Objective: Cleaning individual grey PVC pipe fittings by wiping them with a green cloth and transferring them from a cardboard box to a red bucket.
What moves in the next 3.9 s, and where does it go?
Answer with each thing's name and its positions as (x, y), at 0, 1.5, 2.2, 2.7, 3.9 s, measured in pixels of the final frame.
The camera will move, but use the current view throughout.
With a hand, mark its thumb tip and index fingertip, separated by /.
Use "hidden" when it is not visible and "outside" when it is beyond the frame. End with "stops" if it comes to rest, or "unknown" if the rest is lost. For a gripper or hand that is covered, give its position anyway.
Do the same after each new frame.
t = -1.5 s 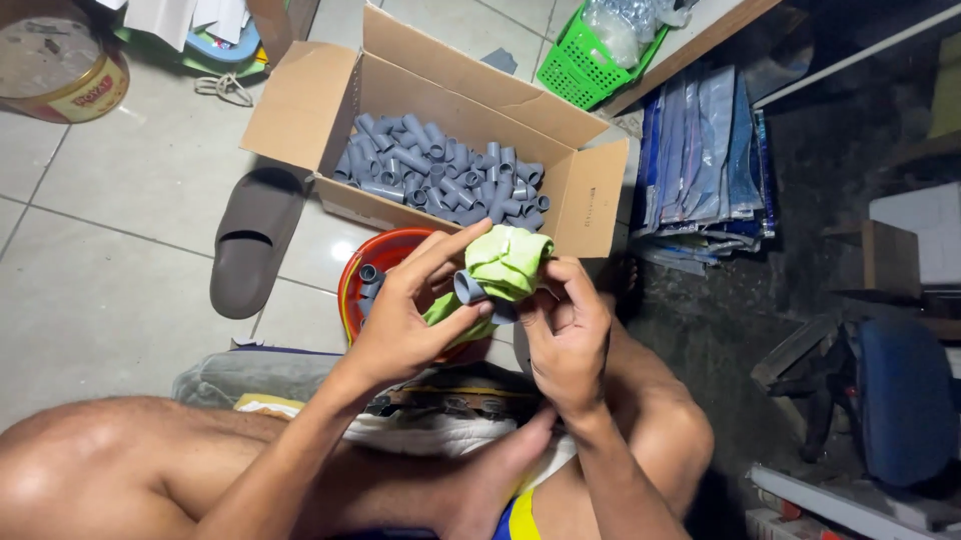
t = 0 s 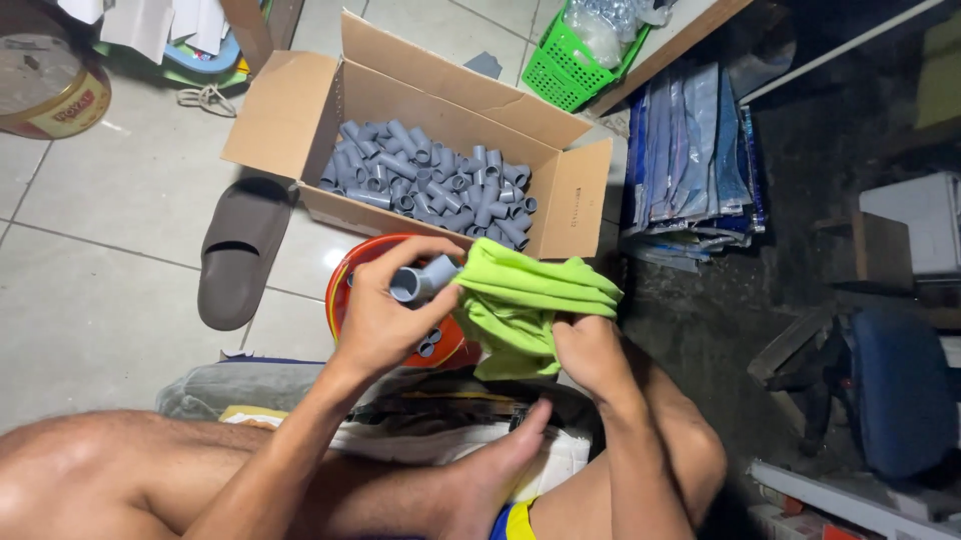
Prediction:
green cloth: (526, 305) (456, 284) (461, 263) (482, 287) (477, 248)
grey PVC pipe fitting: (425, 280) (457, 269) (494, 300) (475, 273) (490, 285)
left hand: (461, 289)/(468, 249) (478, 305)/(454, 233) (505, 324)/(490, 258) (490, 301)/(480, 241) (491, 305)/(500, 251)
right hand: (556, 288)/(536, 269) (539, 372)/(478, 332) (523, 313)/(495, 274) (510, 318)/(468, 283) (499, 326)/(496, 283)

